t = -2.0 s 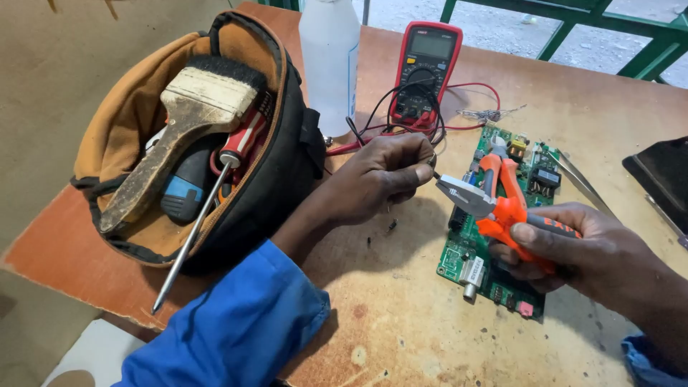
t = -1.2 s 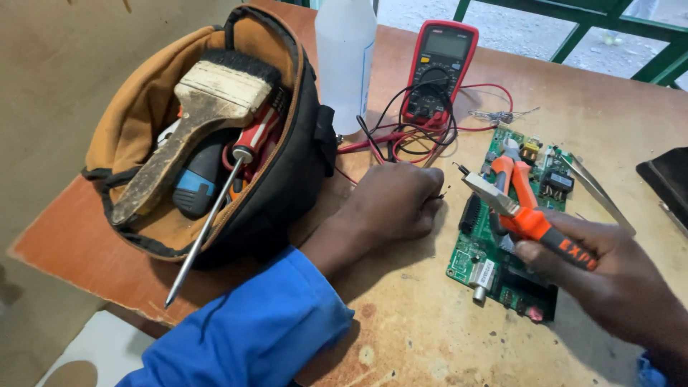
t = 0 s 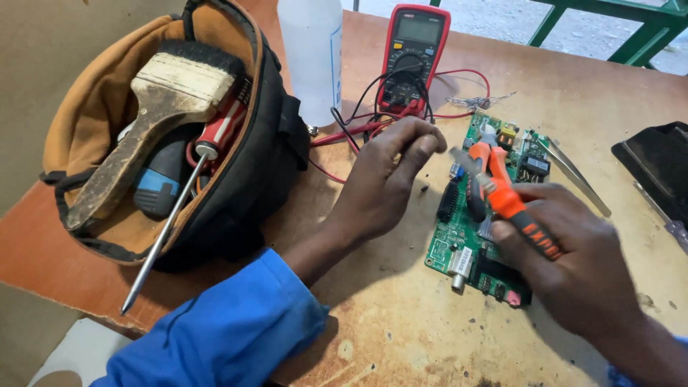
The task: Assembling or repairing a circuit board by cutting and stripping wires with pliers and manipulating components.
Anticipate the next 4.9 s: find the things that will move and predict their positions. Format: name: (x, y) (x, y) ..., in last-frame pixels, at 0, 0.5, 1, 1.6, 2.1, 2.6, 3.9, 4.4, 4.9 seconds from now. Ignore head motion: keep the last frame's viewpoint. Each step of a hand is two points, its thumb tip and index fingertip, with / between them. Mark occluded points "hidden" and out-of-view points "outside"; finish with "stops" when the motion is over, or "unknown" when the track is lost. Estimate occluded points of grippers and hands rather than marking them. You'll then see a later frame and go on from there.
orange-handled combination pliers: (502, 198) (515, 200) (513, 208) (519, 211) (522, 216) (526, 207) (515, 216) (517, 219) (480, 231)
small black diode: (450, 154) (453, 162) (450, 170) (453, 178) (453, 188) (458, 164) (447, 179) (442, 181) (413, 211)
small black diode: hidden hidden hidden hidden hidden hidden (383, 221) (383, 221) (402, 205)
left hand: (435, 138)/(441, 151) (440, 166)/(437, 177) (441, 172)/(436, 180) (445, 176)/(434, 178) (444, 180)/(433, 183) (449, 156)/(444, 173) (445, 168)/(432, 180) (438, 178)/(430, 183) (370, 214)/(369, 210)
right hand: (498, 229)/(500, 231) (530, 220)/(506, 235) (525, 227)/(495, 220) (528, 235)/(529, 261) (528, 245)/(545, 267) (538, 233)/(521, 256) (524, 239)/(508, 259) (521, 243)/(509, 249) (498, 271)/(489, 231)

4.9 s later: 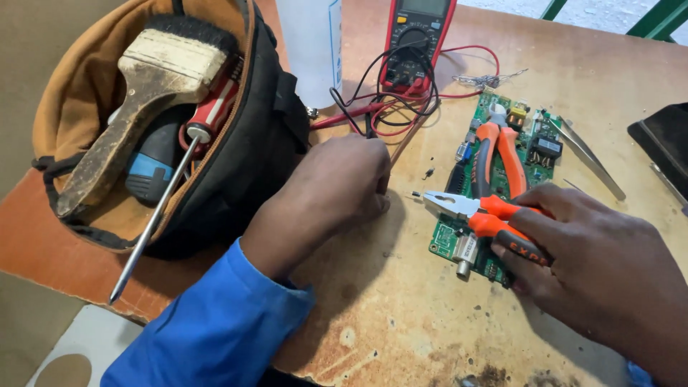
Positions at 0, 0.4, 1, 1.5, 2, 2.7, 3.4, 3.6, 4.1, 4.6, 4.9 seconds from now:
orange-handled combination pliers: (486, 215) (505, 193) (527, 200) (535, 202) (547, 218) (532, 222) (519, 222) (517, 218) (518, 182) (504, 193) (533, 182)
small black diode: (404, 188) (422, 174) (452, 149) (459, 154) (453, 182) (449, 187) (442, 197) (439, 193) (463, 116) (444, 123) (455, 130)
left hand: (371, 198)/(370, 194) (400, 191)/(387, 188) (447, 148)/(436, 163) (454, 158)/(442, 168) (458, 180)/(435, 194) (447, 180)/(421, 192) (426, 189)/(418, 200) (433, 183)/(418, 196) (464, 138)/(470, 129) (445, 121)/(450, 119) (458, 134)/(447, 154)
right hand: (504, 256)/(495, 215) (516, 227)/(507, 198) (561, 221)/(533, 252) (554, 228)/(557, 262) (576, 244)/(533, 245) (563, 243)/(518, 238) (524, 249)/(557, 279) (518, 246)/(549, 277) (510, 215)/(514, 239) (500, 225)/(479, 218) (529, 216)/(506, 212)

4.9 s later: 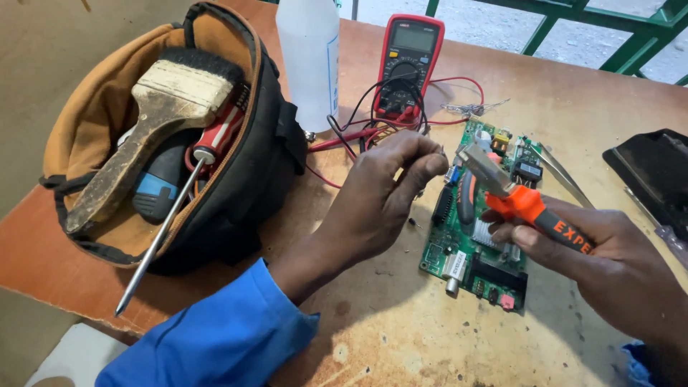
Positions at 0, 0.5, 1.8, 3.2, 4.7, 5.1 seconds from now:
orange-handled combination pliers: (516, 201) (514, 206) (521, 184) (514, 202) (506, 200) (504, 201)
small black diode: (420, 193) (420, 193) (420, 193) (458, 153) (451, 156) (449, 161)
small black diode: (442, 154) (450, 170) hidden hidden hidden hidden
left hand: (444, 157)/(435, 175) (448, 173)/(439, 192) (396, 196)/(379, 199) (455, 154)/(453, 166) (446, 157)/(439, 173) (449, 162)/(438, 181)
right hand: (514, 233)/(493, 229) (513, 239)/(497, 230) (517, 216)/(511, 220) (523, 236)/(493, 251) (507, 231)/(485, 234) (503, 230)/(488, 240)

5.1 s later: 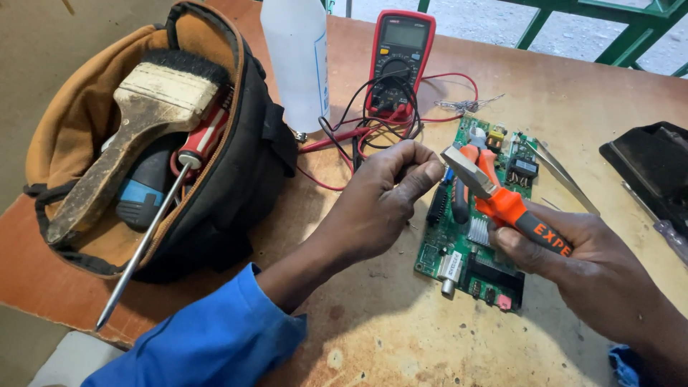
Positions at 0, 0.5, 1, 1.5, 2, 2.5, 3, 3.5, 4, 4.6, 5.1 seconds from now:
left hand: (441, 164)/(430, 183) (439, 165)/(431, 185) (435, 171)/(422, 192) (433, 172)/(420, 192) (440, 173)/(433, 191) (446, 178)/(438, 191) (426, 150)/(434, 157) (426, 146)/(432, 151) (429, 151)/(438, 149) stops
right hand: (498, 232)/(484, 242) (494, 234)/(478, 240) (501, 234)/(503, 238) (498, 232)/(506, 245) (505, 232)/(506, 242) (510, 236)/(511, 246) (507, 235)/(504, 209) (500, 235)/(499, 196) (502, 232)/(504, 206) stops

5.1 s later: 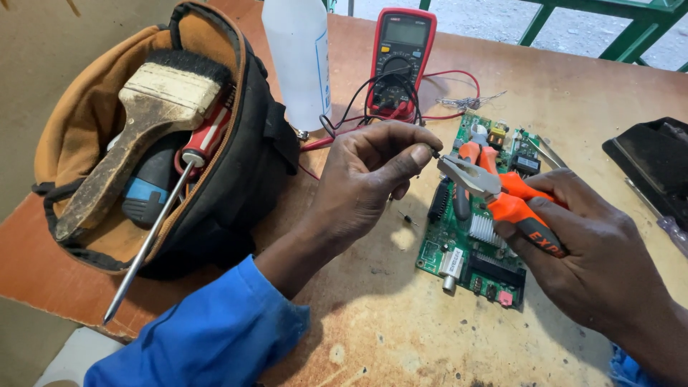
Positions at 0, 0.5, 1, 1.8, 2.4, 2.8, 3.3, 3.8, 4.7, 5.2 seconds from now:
orange-handled combination pliers: (507, 197) (509, 207) (504, 206) (509, 211) (501, 220) stops
small black diode: (435, 154) (440, 158) (436, 150) (437, 153) (433, 169) (433, 172) (431, 168) (429, 166) (427, 173) (429, 178)
left hand: (429, 150)/(440, 145) (442, 157)/(427, 162) (431, 151)/(427, 154) (432, 154)/(428, 154) (432, 163)/(434, 167) (434, 168)/(434, 173) (429, 162)/(433, 166) (425, 160)/(429, 163) (425, 157)/(428, 168) (429, 172)/(426, 176)
right hand: (501, 231)/(502, 207) (504, 235)/(498, 240) (521, 233)/(506, 266) (521, 243)/(503, 260) (527, 243)/(519, 286) (518, 245)/(485, 275) (513, 238)/(501, 270) (503, 240)/(508, 274) (508, 246)/(513, 277) (502, 244)/(495, 268)

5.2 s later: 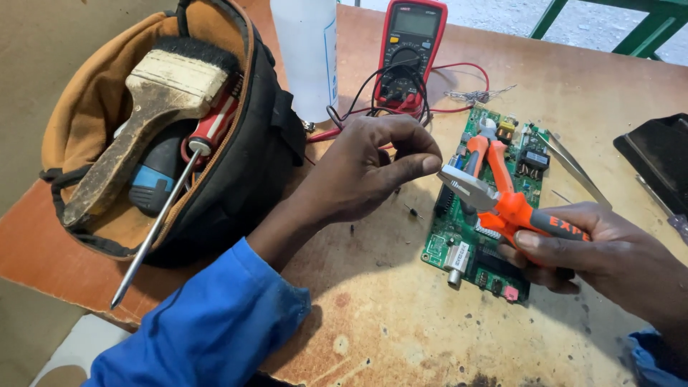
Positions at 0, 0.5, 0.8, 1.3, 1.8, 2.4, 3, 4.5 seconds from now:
orange-handled combination pliers: (505, 212) (511, 202) (514, 197) (515, 195) (529, 184) (514, 194) (517, 197) (484, 220)
small black diode: (413, 212) (413, 212) (413, 212) (419, 211) (442, 149) (452, 154) (452, 157) hidden
small black diode: (440, 168) hidden hidden hidden (415, 195) hidden hidden hidden
left hand: (441, 161)/(437, 166) (423, 171)/(418, 174) (419, 188)/(423, 185) (411, 207)/(413, 213) (434, 149)/(431, 160) (448, 159)/(443, 178) (448, 165)/(445, 174) (420, 153)/(421, 161)
right hand: (512, 237)/(503, 262) (520, 230)/(502, 238) (518, 229)/(503, 221) (521, 229)/(505, 227) (528, 216)/(512, 209) (511, 222)/(497, 230) (514, 230)/(527, 244) (490, 257)/(487, 227)

